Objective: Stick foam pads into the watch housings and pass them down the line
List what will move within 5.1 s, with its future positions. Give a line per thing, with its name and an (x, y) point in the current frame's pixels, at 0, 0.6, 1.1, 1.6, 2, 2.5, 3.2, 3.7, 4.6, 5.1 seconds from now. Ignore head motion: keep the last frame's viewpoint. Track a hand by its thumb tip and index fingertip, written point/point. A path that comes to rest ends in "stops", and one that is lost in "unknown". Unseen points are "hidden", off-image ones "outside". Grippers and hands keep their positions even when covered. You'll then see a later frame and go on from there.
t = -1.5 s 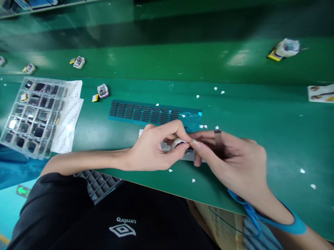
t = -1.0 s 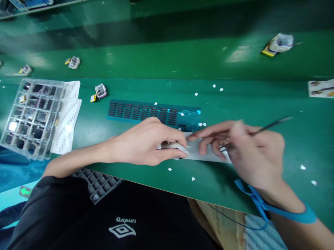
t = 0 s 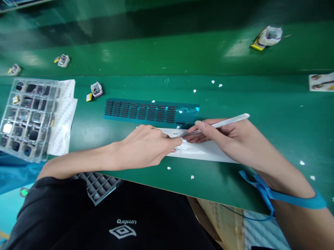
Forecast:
metal tweezers: (215, 126) (263, 114) (252, 125) (248, 124) (244, 123) (227, 121) (218, 136) (224, 122) (274, 120) (222, 167)
white watch housing with battery: (175, 147) (176, 138) (188, 142) (187, 142) (183, 144) (182, 130) (184, 131) (184, 141) (184, 95) (170, 107)
small white square adhesive pad: (184, 142) (196, 132) (184, 141) (183, 141) hidden hidden hidden hidden hidden hidden
left hand: (169, 147)/(167, 148) (182, 139)/(188, 137) (191, 158)/(204, 135) (193, 157)/(201, 136) (184, 146)/(198, 147) (179, 130)/(180, 129) (180, 132)/(176, 131) (177, 135)/(176, 134) (179, 107)/(184, 115) (179, 108)/(177, 118)
right hand: (192, 124)/(186, 136) (237, 108)/(221, 122) (221, 119)/(208, 134) (218, 120)/(204, 135) (222, 118)/(205, 131) (202, 124)/(192, 128) (196, 131)/(185, 127) (200, 122)/(190, 122) (232, 111)/(236, 94) (205, 144)/(193, 138)

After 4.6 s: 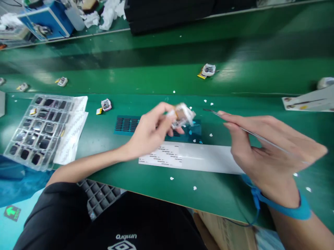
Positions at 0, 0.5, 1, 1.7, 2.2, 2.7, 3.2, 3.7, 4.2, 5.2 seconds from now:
metal tweezers: (253, 134) (218, 172) (220, 169) (223, 165) (216, 164) (211, 161) (218, 155) (217, 147) (218, 145) (211, 144)
white watch housing with battery: (183, 115) (173, 122) (175, 126) (178, 124) (145, 89) (134, 89) stops
white watch housing with battery: (209, 70) (209, 70) (209, 70) (209, 70) (209, 70) (195, 69) (203, 87) (192, 139) (188, 140) (181, 136)
left hand: (179, 122)/(183, 129) (179, 123)/(178, 131) (180, 128)/(171, 129) (185, 126)/(174, 127) (141, 88)/(141, 89) (186, 73)/(190, 67) (186, 89)/(187, 86) (199, 141)/(193, 134) (194, 141)/(187, 134) (180, 138)/(187, 135)
right hand: (223, 126)/(221, 114) (203, 154)/(191, 146) unknown

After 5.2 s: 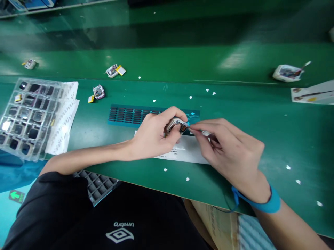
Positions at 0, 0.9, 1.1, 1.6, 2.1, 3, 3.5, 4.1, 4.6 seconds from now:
metal tweezers: (209, 135) (208, 140) (205, 144) (205, 137) (204, 137) (203, 136) (204, 142) (208, 138) (199, 154)
white watch housing with battery: (177, 126) (177, 133) (178, 136) (179, 138) (179, 140) (177, 139) (177, 134) (177, 131) (182, 136)
left hand: (176, 129)/(184, 125) (178, 136)/(184, 136) (179, 139)/(185, 138) (182, 140)/(185, 137) (182, 138)/(184, 135) (185, 134)/(182, 135) (181, 131)/(178, 127) (179, 130)/(179, 127) (188, 135)/(184, 131)
right hand: (196, 131)/(189, 130) (193, 133)/(190, 134) (191, 132)/(188, 133) (207, 128)/(191, 121) (198, 137)/(184, 132) (210, 131)/(190, 121) (201, 134)/(185, 130) (196, 135)/(186, 134) (202, 141)/(185, 128)

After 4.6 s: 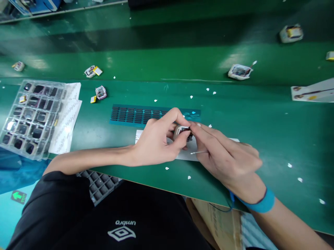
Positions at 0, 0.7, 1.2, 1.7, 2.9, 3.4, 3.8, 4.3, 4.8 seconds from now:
metal tweezers: (199, 152) (232, 127) (206, 132) (222, 122) (203, 133) (210, 115) (210, 114) (223, 118) (189, 156)
white watch housing with battery: (183, 133) (188, 137) (167, 145) (161, 139) (161, 143) (164, 127) (167, 128) (155, 133) (147, 109)
small white square adhesive pad: hidden hidden (177, 145) (178, 133) (163, 144) hidden hidden hidden hidden
left hand: (188, 134)/(184, 130) (191, 140)/(188, 135) (166, 147)/(170, 143) (167, 141)/(172, 138) (168, 149)/(179, 141) (164, 127)/(173, 123) (166, 128)/(174, 126) (161, 124)/(167, 126) (154, 110)/(152, 113)
right hand: (202, 139)/(185, 126) (204, 121)/(193, 136) (190, 128)/(196, 151) (205, 119)/(199, 128) (185, 132)/(179, 139) (195, 114)/(188, 115) (193, 114)/(184, 115) (206, 114)/(198, 102) (184, 144)/(162, 137)

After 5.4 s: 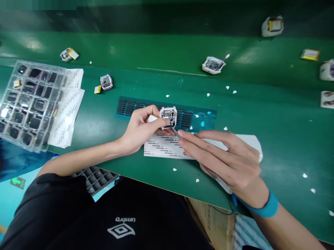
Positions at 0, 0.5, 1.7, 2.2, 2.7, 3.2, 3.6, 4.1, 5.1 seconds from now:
metal tweezers: (202, 162) (210, 162) (272, 161) (236, 138) (215, 152) (248, 145) (253, 149) (230, 148) (234, 131)
white watch housing with battery: (168, 117) (171, 116) (125, 50) stops
white watch housing with battery: (213, 65) (213, 65) (217, 72) (206, 133) (199, 131) (202, 139) (205, 139) (202, 135) (200, 141)
left hand: (172, 120)/(159, 122) (185, 121)/(170, 115) (213, 70)/(204, 73) (205, 128)/(207, 128) (203, 128)/(209, 126) (203, 133)/(208, 135) (212, 135)/(212, 135) (204, 131)/(204, 128) (201, 141)/(204, 138)
right hand: (192, 147)/(174, 142) (191, 145)/(186, 135) (237, 143)/(214, 140) (207, 132)/(210, 133) (208, 135)/(199, 127) (210, 131)/(210, 132) (215, 134)/(207, 131) (220, 132)/(206, 124) (200, 135)/(203, 137)

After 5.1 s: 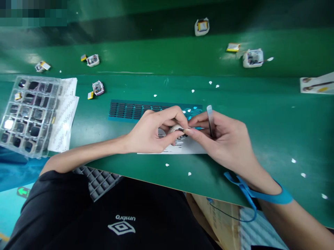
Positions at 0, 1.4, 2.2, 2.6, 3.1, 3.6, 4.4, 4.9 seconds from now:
metal tweezers: (211, 122) (207, 122) (241, 115) (251, 116) (246, 116) (267, 108) (213, 110) (219, 108)
white watch housing with battery: (178, 133) (167, 140) (185, 135) (188, 137) (188, 138) (174, 122) (172, 117) (173, 118)
small white square adhesive pad: hidden (177, 142) (183, 133) hidden hidden hidden hidden hidden
left hand: (183, 134)/(186, 131) (169, 141)/(173, 144) (193, 150)/(193, 131) (196, 153)/(195, 132) (195, 152)/(194, 133) (174, 123)/(179, 120) (170, 115)/(175, 118) (171, 115)/(174, 119)
right hand: (182, 129)/(187, 130) (192, 122)/(193, 141) (219, 109)/(207, 124) (223, 111)/(211, 127) (223, 110)/(207, 129) (234, 103)/(217, 110) (198, 109)/(189, 111) (202, 107)/(191, 101)

